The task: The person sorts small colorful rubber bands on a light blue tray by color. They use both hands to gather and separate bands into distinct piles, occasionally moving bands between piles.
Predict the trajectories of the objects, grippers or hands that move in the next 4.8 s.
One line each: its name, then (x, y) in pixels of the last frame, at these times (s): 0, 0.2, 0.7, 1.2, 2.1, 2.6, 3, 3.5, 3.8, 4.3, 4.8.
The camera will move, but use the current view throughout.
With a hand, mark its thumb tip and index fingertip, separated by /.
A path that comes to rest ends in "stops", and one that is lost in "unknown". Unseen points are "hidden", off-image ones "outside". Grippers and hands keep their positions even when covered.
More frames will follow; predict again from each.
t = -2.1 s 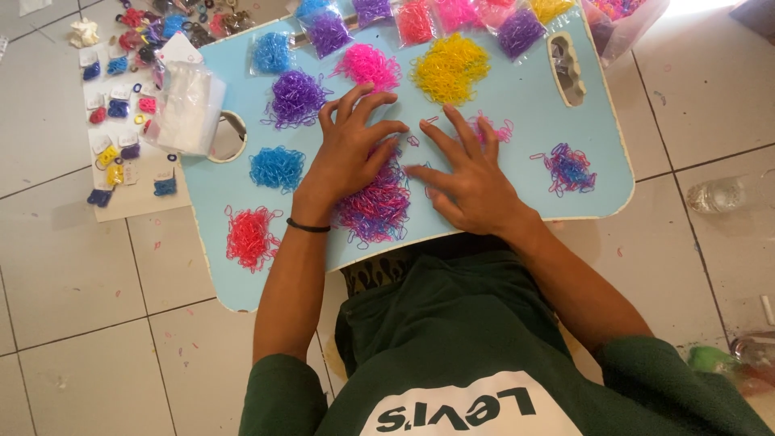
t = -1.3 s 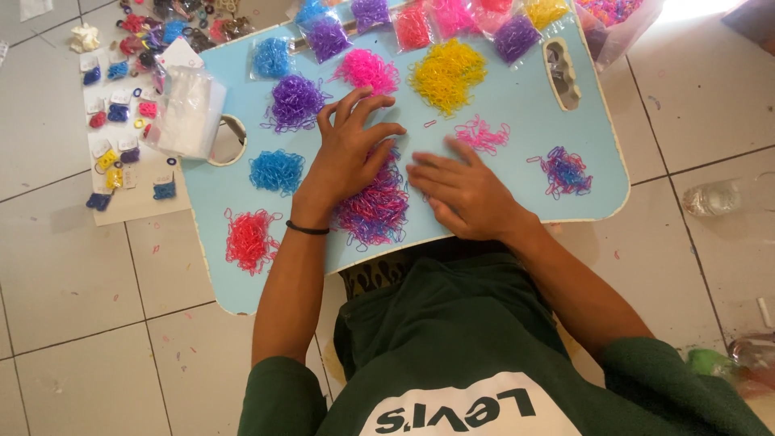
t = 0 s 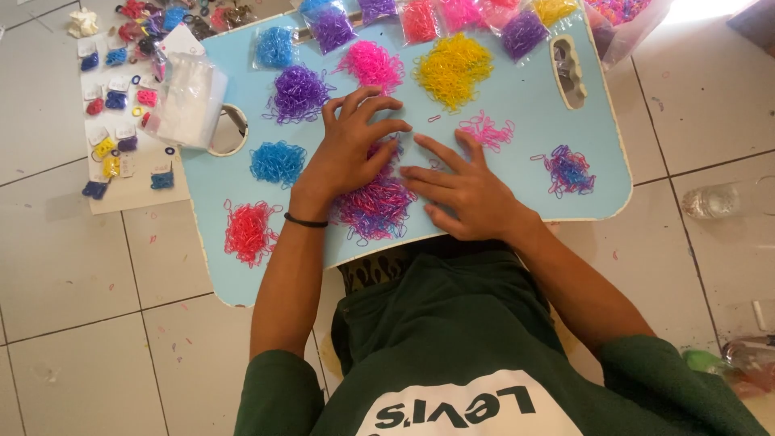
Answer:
left hand: (392, 140)/(409, 130) (394, 145)/(410, 131) (402, 166)/(416, 136) (399, 156)/(416, 132) (401, 157)/(416, 131) (400, 157)/(417, 131) (411, 168)/(423, 135) (409, 167)/(422, 133) (409, 162)/(422, 132) (407, 162)/(421, 135) (412, 170)/(427, 137)
right hand: (424, 205)/(405, 185) (432, 205)/(414, 188) (430, 200)/(417, 187) (421, 202)/(407, 190) (424, 191)/(413, 176) (427, 189)/(419, 178) (426, 185)/(415, 176) (419, 192)/(415, 188) (419, 195)/(414, 185) (436, 175)/(433, 171) (448, 180)/(433, 183)

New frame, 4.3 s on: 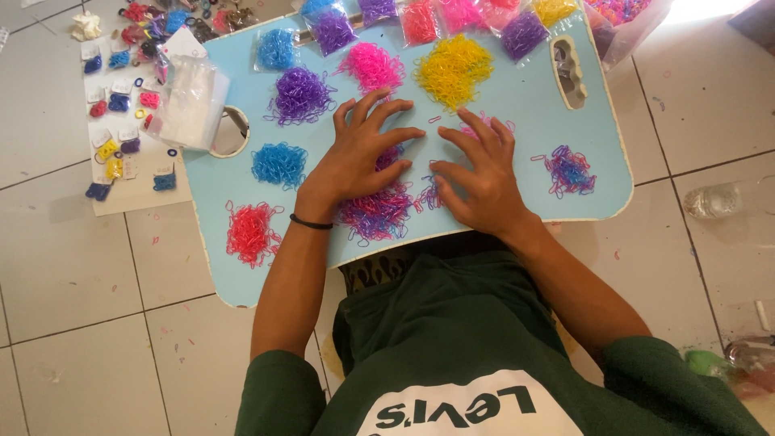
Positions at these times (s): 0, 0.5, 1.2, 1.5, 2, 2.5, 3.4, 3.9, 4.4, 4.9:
small bunch of blue, purple and pink rubber bands: (432, 193) (432, 193) (432, 193) (432, 193) (436, 201) (527, 184) hidden hidden hidden hidden
left hand: (408, 164)/(422, 136) (413, 172)/(428, 138) (405, 151)/(422, 128) (404, 147)/(421, 125) (407, 147)/(422, 119) (404, 147)/(420, 118) (420, 177)/(434, 134) (421, 163)/(435, 121) (433, 175)/(443, 133) (418, 176)/(435, 133)
right hand: (438, 176)/(435, 173) (449, 182)/(435, 185) (471, 163)/(457, 157) (460, 178)/(453, 166) (425, 208)/(422, 200) (515, 193)/(513, 186) (446, 203)/(442, 190) (437, 203)/(433, 194) (438, 201)/(433, 189) (441, 191)/(430, 183)

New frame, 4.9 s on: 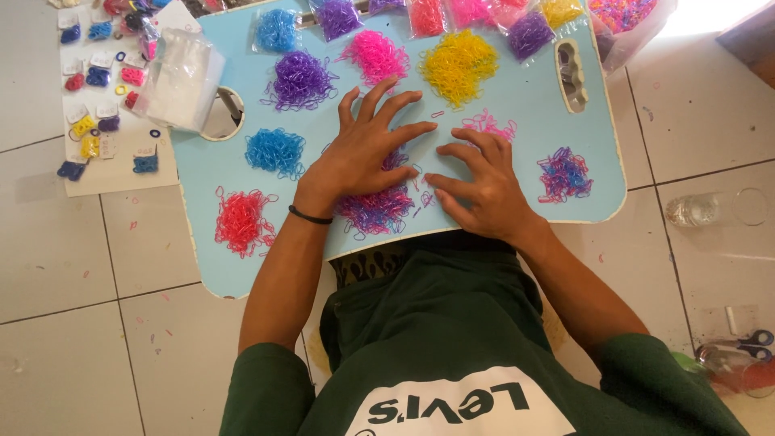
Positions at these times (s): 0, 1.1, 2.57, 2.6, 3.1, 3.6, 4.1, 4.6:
left hand: (414, 172)/(433, 129) (427, 193)/(436, 152) (402, 145)/(417, 131) (402, 145)/(417, 132) (398, 132)/(412, 119) (394, 129)/(406, 114) (393, 132)/(407, 119) (394, 140)/(412, 118)
right hand: (437, 188)/(427, 179) (440, 203)/(434, 204) (461, 145)/(483, 108) (466, 142)/(489, 107) (410, 189)/(409, 172) (418, 183)/(417, 179) (421, 178)/(420, 152) (425, 187)/(403, 168)

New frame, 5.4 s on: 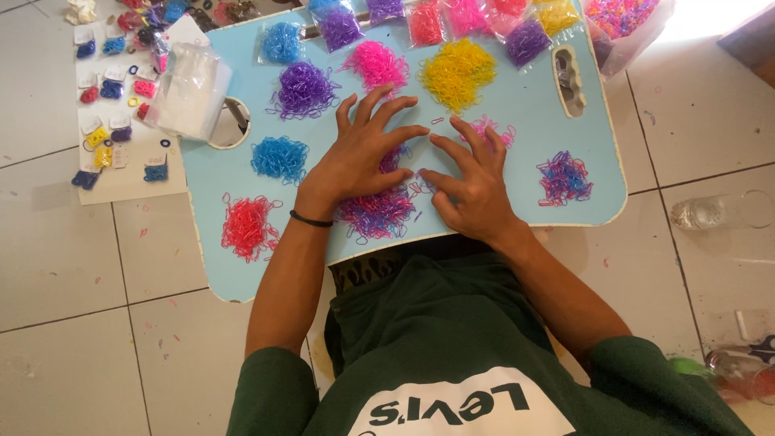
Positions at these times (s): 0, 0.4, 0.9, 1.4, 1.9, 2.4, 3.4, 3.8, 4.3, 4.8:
left hand: (408, 174)/(427, 134) (406, 167)/(424, 130) (399, 152)/(409, 152) (393, 145)/(408, 147) (370, 123)/(396, 123) (367, 121)/(397, 118) (412, 171)/(436, 178) (410, 170)/(435, 176) (404, 163)/(425, 169) (394, 150)/(426, 141)
right hand: (439, 184)/(423, 181) (433, 187)/(417, 180) (434, 183)/(420, 172) (477, 159)/(464, 149) (430, 166)/(434, 134) (418, 163)/(394, 143) (469, 180)/(447, 174) (465, 188)/(440, 180) (474, 185)/(454, 179) (475, 175)/(464, 141)

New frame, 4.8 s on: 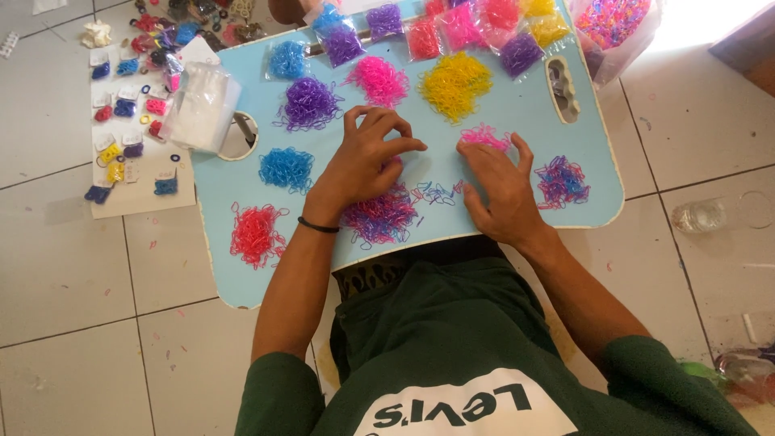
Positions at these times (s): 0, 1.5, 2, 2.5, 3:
small bunch of blue, purple and pink rubber bands: (436, 194) (459, 200) stops
right hand: (469, 181)/(457, 148) (456, 210)/(451, 198) (477, 256)/(474, 254) (463, 193)/(458, 184) (458, 212)/(450, 208)

